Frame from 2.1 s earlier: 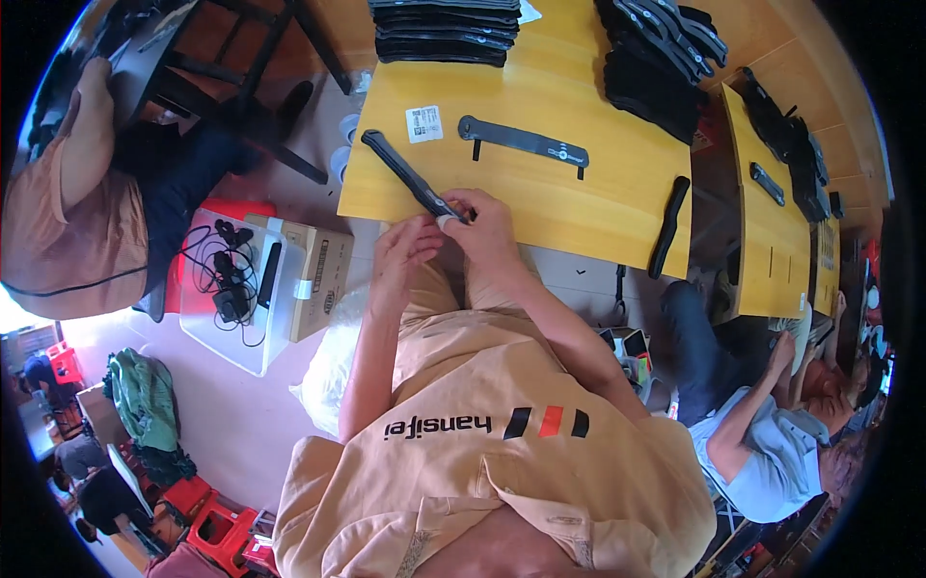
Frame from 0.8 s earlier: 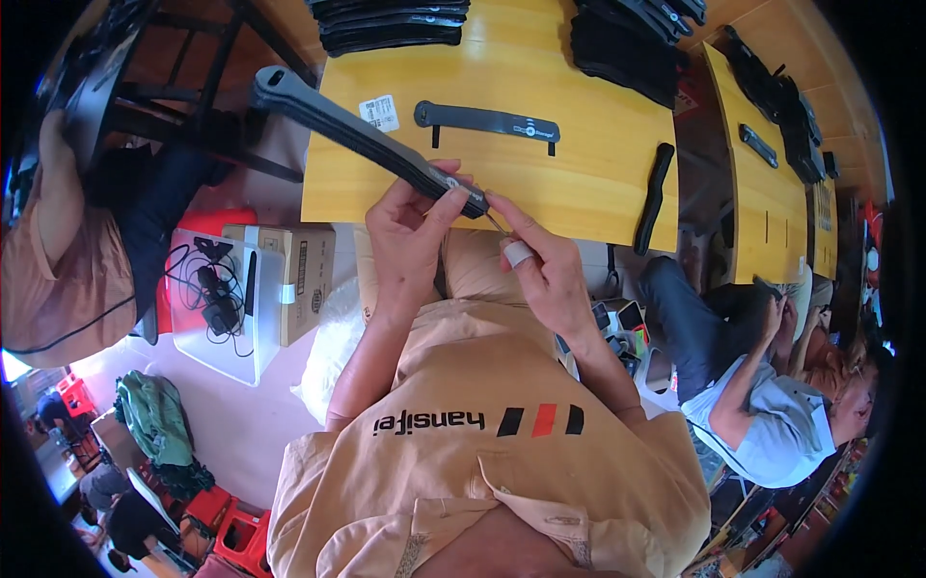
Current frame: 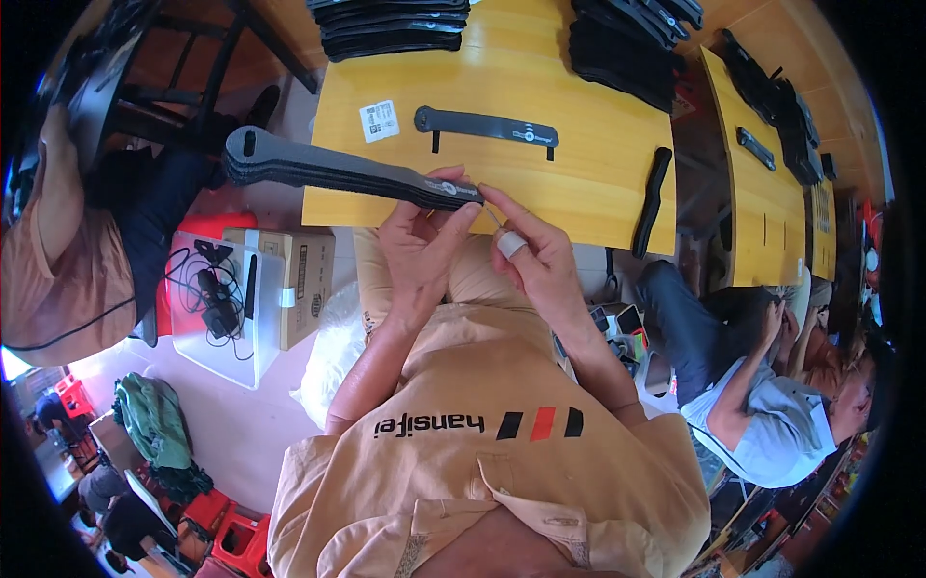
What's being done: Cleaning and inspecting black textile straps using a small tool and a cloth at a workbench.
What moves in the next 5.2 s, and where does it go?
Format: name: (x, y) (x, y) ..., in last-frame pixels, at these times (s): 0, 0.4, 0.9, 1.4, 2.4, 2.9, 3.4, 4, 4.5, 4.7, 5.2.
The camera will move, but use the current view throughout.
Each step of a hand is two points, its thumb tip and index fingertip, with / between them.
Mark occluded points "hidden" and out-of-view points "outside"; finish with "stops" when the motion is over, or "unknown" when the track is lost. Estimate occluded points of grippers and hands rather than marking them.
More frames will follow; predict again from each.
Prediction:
bundle of black straps: (362, 173) (438, 258) (383, 146) (397, 138) (415, 151) (441, 155) (467, 171) (464, 181) (491, 202) (507, 265) (473, 349)
small orange-handled pick tool: (499, 228) (493, 264) (499, 233) (504, 243) (513, 262) (520, 243) (497, 260) (502, 252) (524, 283) (565, 299) (792, 189)
single black strap with logo: hidden hidden hidden hidden hidden hidden hidden hidden (493, 269) (525, 263) (757, 143)
left hand: (470, 207)/(454, 171) (466, 212)/(468, 184) (460, 201)/(460, 181) (457, 207)/(461, 188) (450, 213)/(459, 197) (466, 222)/(471, 203) (473, 253)/(481, 224) (477, 235)/(486, 222) (469, 272)/(486, 250) (457, 316)/(476, 295) (387, 372)/(401, 366)
right hand: (505, 237)/(485, 190) (489, 245)/(477, 195) (500, 240)/(481, 196) (510, 246)/(479, 199) (500, 246)/(467, 215) (490, 246)/(504, 237) (487, 271)/(489, 276) (490, 252)/(490, 253) (506, 245)/(512, 273) (571, 221)/(559, 248) (820, 169)/(816, 182)

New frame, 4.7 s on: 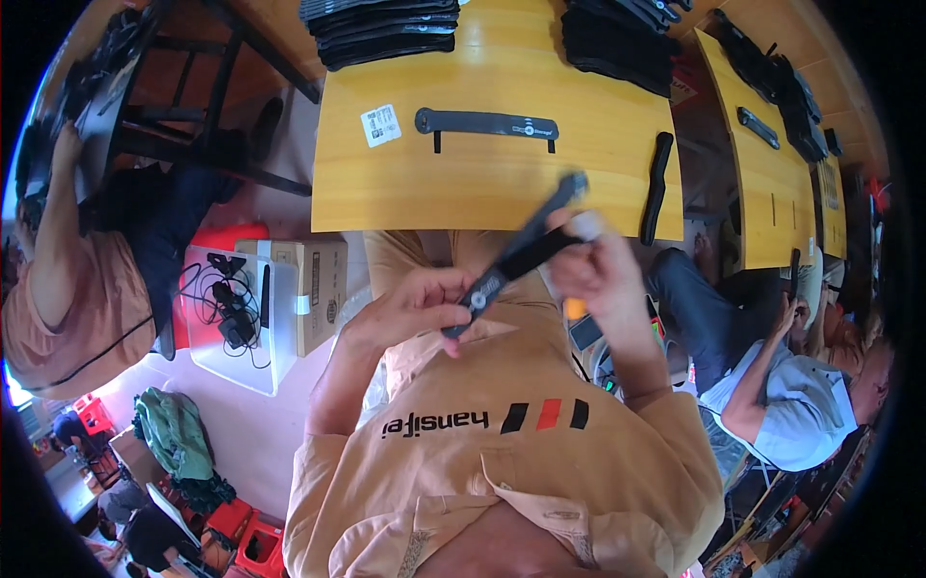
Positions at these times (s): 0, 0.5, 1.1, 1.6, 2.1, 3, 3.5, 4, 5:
bundle of black straps: (514, 257) (484, 343) (391, 161) (387, 107) stops
small orange-handled pick tool: (574, 289) (797, 164) (696, 209) (570, 260) (586, 239) (588, 149) (585, 147) stops
single black strap with logo: (532, 254) (759, 120) (683, 57) (449, 201) (461, 222) (488, 134) stops
left hand: (467, 310)/(486, 289) (401, 370)/(415, 364) (397, 202)/(377, 191) (490, 216)/(524, 220) (486, 197)/(510, 201) (428, 128)/(424, 133) stops
right hand: (576, 210)/(566, 237) (823, 142)/(820, 155) (701, 133)/(704, 120) (567, 239)/(556, 225) (559, 218)/(551, 214) (559, 147)/(558, 145) stops

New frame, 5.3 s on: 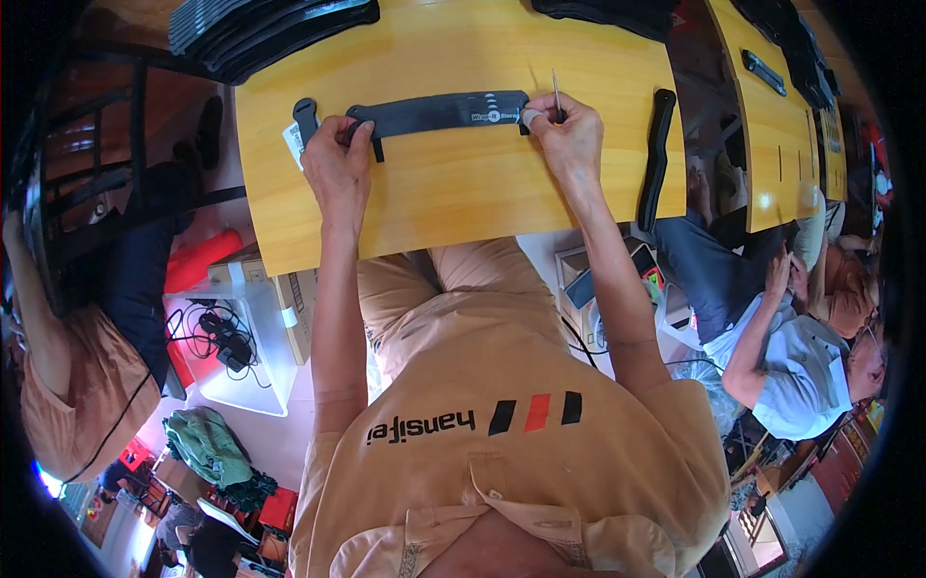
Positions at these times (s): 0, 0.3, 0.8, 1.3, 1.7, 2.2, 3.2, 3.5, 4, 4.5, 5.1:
bundle of black straps: (307, 123) (307, 123) (307, 123) (307, 123) (307, 123) (337, 217) (284, 240) (278, 243) (278, 256) (377, 393) (276, 281)
small orange-handled pick tool: (557, 111) (552, 105) (548, 97) (555, 90) (566, 109) (472, 275) (469, 280) (468, 282) (488, 290) (489, 313) (489, 306)
left hand: (367, 124)/(356, 130) (367, 122)/(352, 128) (364, 120)/(345, 121) (345, 121)/(330, 116) (323, 178)/(293, 179) (366, 202)/(360, 203) (355, 240)/(359, 212) (363, 247)/(358, 218) (416, 259)/(388, 220) (437, 283)/(423, 270) (409, 265)/(391, 223)
right hand: (531, 113)/(529, 110) (529, 110)/(530, 109) (525, 105)/(530, 104) (533, 97)/(530, 100) (542, 99)/(537, 93) (432, 238)/(415, 213) (488, 287)/(439, 234) (485, 285)/(437, 234) (481, 277)/(444, 224) (472, 283)/(446, 223) (472, 281)/(445, 227)

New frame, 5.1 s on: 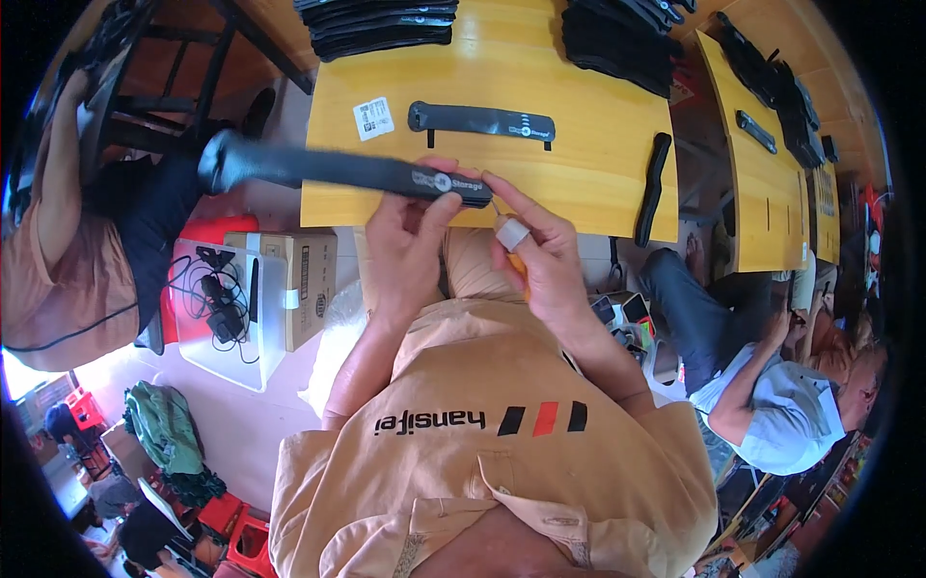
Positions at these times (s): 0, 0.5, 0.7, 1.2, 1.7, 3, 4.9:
bundle of black straps: (352, 171) (369, 140) (412, 146) (429, 148) (444, 147) (450, 156) (343, 142)
small orange-handled pick tool: (512, 251) (505, 222) (497, 227) hidden hidden hidden (749, 198)
single black strap with logo: hidden hidden hidden hidden hidden (472, 221) (676, 121)
left hand: (458, 195)/(449, 162) (439, 185)/(446, 162) (435, 178)/(455, 167) (452, 188)/(465, 177) (455, 189)/(466, 193) (466, 228)/(461, 233) (358, 208)/(388, 227)
right hand: (502, 225)/(487, 180) (507, 225)/(488, 188) (514, 232)/(486, 191) (520, 242)/(471, 205) (498, 238)/(472, 199) (497, 243)/(469, 209) (722, 161)/(721, 137)

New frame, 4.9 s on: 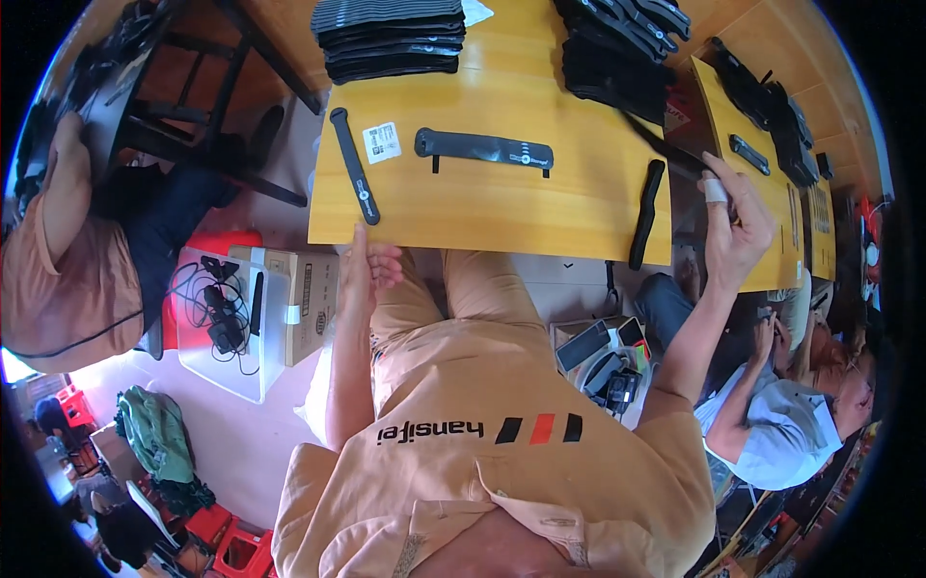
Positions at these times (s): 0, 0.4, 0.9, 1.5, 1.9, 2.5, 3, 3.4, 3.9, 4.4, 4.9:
small orange-handled pick tool: (732, 214) (600, 269) (597, 240) (576, 175) (572, 173) (571, 171) (572, 170) (571, 172) (570, 169) (568, 163) (570, 156)
single black strap with logo: (663, 146) (513, 222) (504, 195) (494, 136) (490, 133) (493, 132) (492, 133) (493, 134) (492, 135) (493, 144) (491, 151)
left hand: (363, 230)/(391, 249) (463, 203)/(498, 196) (445, 201)/(465, 208) (427, 158)/(422, 159) (428, 155)/(419, 158) (430, 153)/(420, 157) (431, 153)/(420, 156) (430, 155)/(419, 159) (429, 154)/(418, 158) (425, 150)/(414, 155) (426, 150)/(404, 151)
right hand: (707, 182)/(705, 159) (572, 264)/(557, 244) (565, 227)/(560, 221) (548, 174)/(548, 172) (546, 174)/(550, 172) (547, 171)/(550, 170) stops

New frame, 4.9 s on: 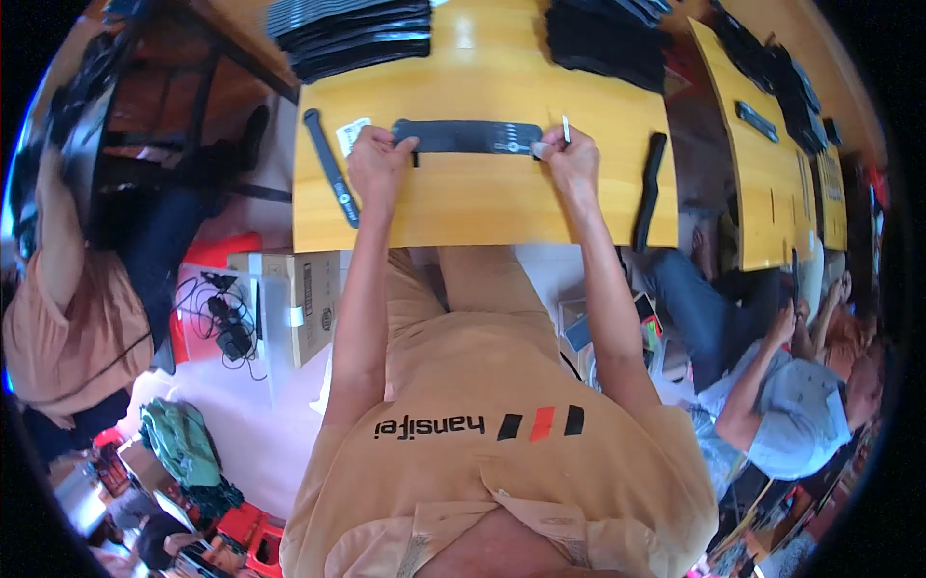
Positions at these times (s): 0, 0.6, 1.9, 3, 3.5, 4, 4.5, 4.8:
bundle of black straps: (331, 168) (331, 168) (329, 186) (307, 187) (432, 335) (348, 307) (319, 244) (315, 183)
small orange-handled pick tool: (566, 134) (583, 137) (504, 258) (498, 273) (487, 291) (477, 257) (475, 268) (471, 237)
single black strap with logo: (467, 144) (448, 160) stops
left hand: (410, 141)/(387, 144) (393, 138)/(376, 139) (378, 196)/(398, 186) (430, 213)/(418, 186) (449, 233)/(430, 208) (438, 226)/(416, 200) (419, 215)/(407, 193) (397, 197)/(404, 179)
right hand: (539, 147)/(545, 147) (560, 139)/(558, 138) (486, 223)/(454, 200) (481, 248)/(461, 192) (474, 247)/(459, 194) (468, 234)/(456, 181) (459, 239)/(437, 189) (467, 231)/(443, 189)

